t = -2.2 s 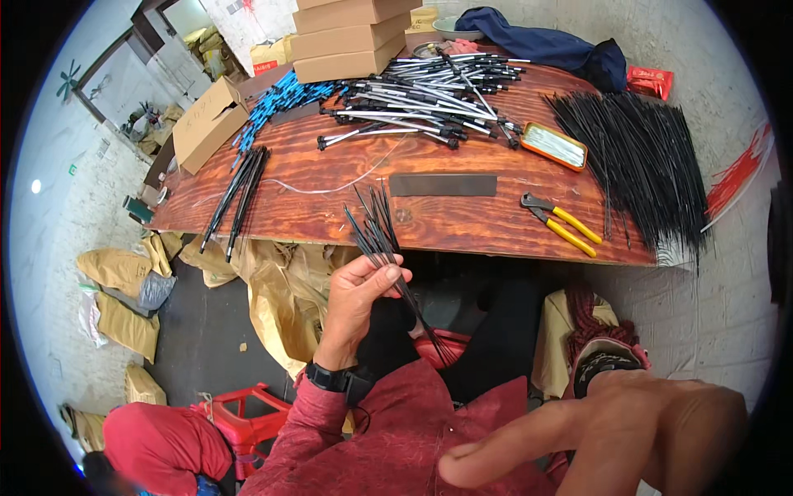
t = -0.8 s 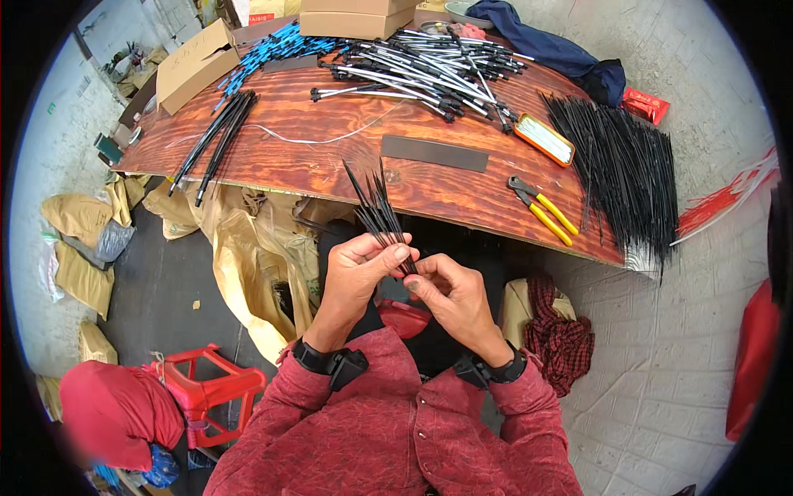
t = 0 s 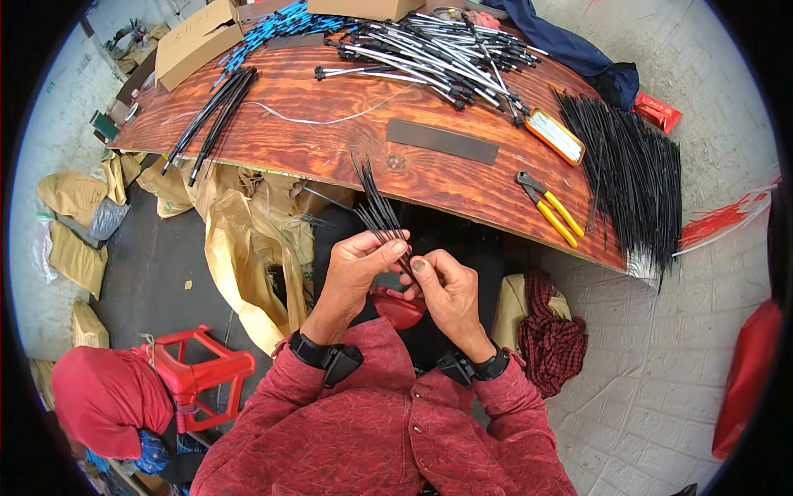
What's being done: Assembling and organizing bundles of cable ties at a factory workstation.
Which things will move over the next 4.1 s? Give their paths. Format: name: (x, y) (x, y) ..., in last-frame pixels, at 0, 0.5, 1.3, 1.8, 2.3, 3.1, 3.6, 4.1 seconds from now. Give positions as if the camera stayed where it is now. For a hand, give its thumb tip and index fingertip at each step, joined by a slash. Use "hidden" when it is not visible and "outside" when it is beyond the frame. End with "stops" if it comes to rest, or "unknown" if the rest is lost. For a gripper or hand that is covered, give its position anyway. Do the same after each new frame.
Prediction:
right hand: (418, 260)/(413, 272) (420, 260)/(417, 271) (419, 269)/(419, 274) (419, 272)/(420, 278) stops

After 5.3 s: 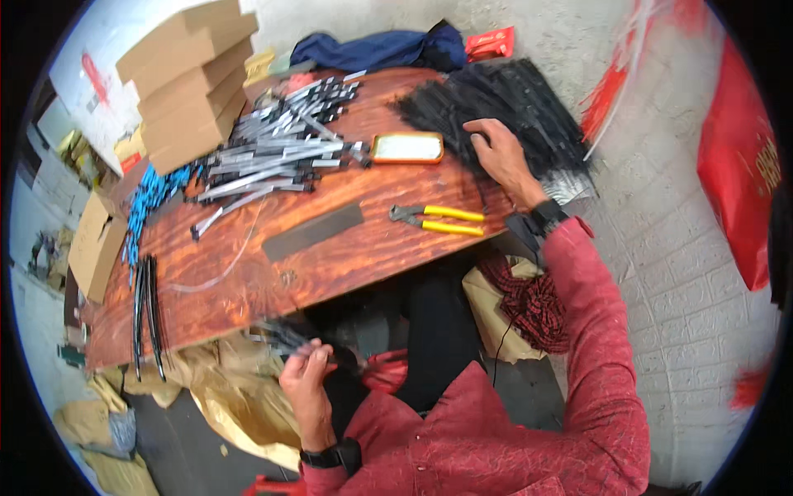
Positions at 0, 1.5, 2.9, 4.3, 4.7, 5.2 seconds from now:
bundle of thin black rods: (310, 348) (389, 353) (376, 352) (355, 338) (322, 335) (313, 339)
left hand: (317, 350)/(315, 340) (395, 342)/(414, 316) (379, 372)/(368, 333) (310, 297)/(334, 274) (292, 302)/(305, 278) (273, 305)/(280, 290)
right hand: (478, 134)/(473, 125) (393, 368)/(388, 388) (409, 379)/(408, 402) (436, 393)/(435, 414) (411, 381)/(412, 412) (395, 332)/(384, 387)

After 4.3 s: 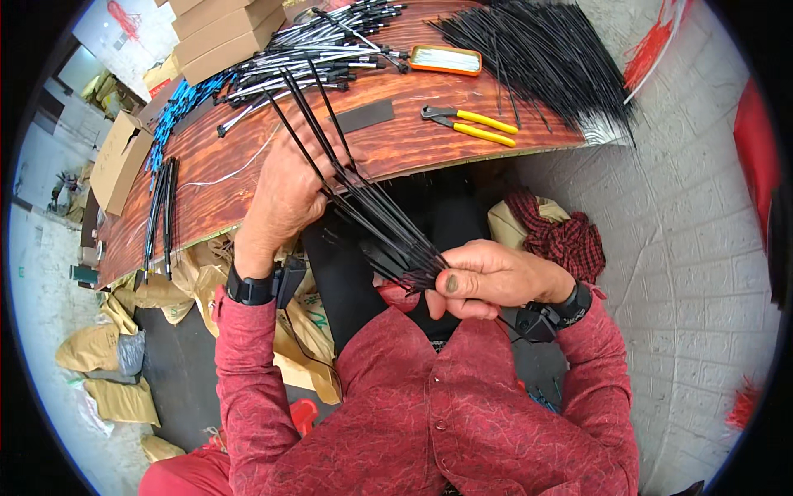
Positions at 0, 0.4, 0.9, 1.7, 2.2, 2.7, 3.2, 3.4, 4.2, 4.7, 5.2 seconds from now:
bundle of thin black rods: (365, 211) (331, 206) (322, 216) (354, 191) (313, 201) (306, 137) (331, 155) (331, 156) (333, 169) (344, 149) (341, 155)
left hand: (326, 174)/(354, 149) (307, 178)/(324, 151) (288, 185)/(297, 167) (371, 234)/(372, 206) (366, 246)/(368, 219) (320, 124)/(323, 120) (343, 132)/(353, 120) (344, 135)/(361, 118) (343, 153)/(344, 120) (326, 141)/(325, 108) (334, 141)/(331, 128)
right hand: (445, 277)/(440, 313) (419, 262)/(415, 310) (410, 214)/(389, 279) (378, 186)/(370, 229) (345, 207)/(334, 247) (351, 172)/(336, 198) (367, 232)/(363, 226) (387, 212)/(382, 194) (317, 167)/(308, 142) (332, 145)/(339, 129) (341, 153)/(346, 140)

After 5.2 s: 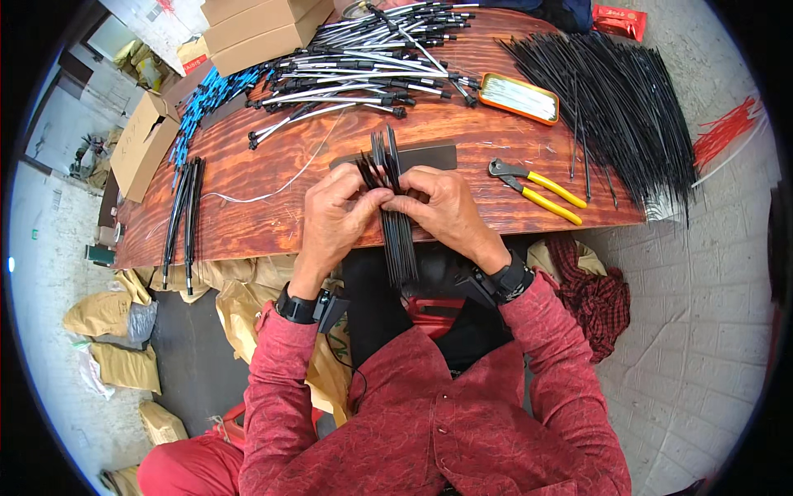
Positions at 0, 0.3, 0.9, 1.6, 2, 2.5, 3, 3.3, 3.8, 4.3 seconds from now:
bundle of thin black rods: (392, 211) (392, 210) (399, 201) (398, 205) (400, 201) (400, 198) (399, 194) (398, 193) (393, 196) (391, 200)
short thin metal wire: hidden hidden hidden hidden hidden hidden hidden hidden (456, 90) (411, 167)
left hand: (386, 195)/(383, 177) (391, 192)/(384, 177) (391, 191)/(390, 177) (394, 191)/(397, 176) (390, 191)/(395, 177) (384, 188)/(389, 176) (385, 181)/(390, 171) (386, 179)/(392, 168) (395, 175)/(400, 161) (400, 181)/(404, 166)
right hand: (392, 207)/(399, 190) (393, 201)/(401, 188) (393, 197)/(402, 186) (396, 203)/(402, 192) (395, 198)/(398, 184) (409, 200)/(408, 186) (518, 97)/(520, 96) (520, 98)/(524, 96) (484, 107)/(476, 100) (432, 166)/(413, 157)

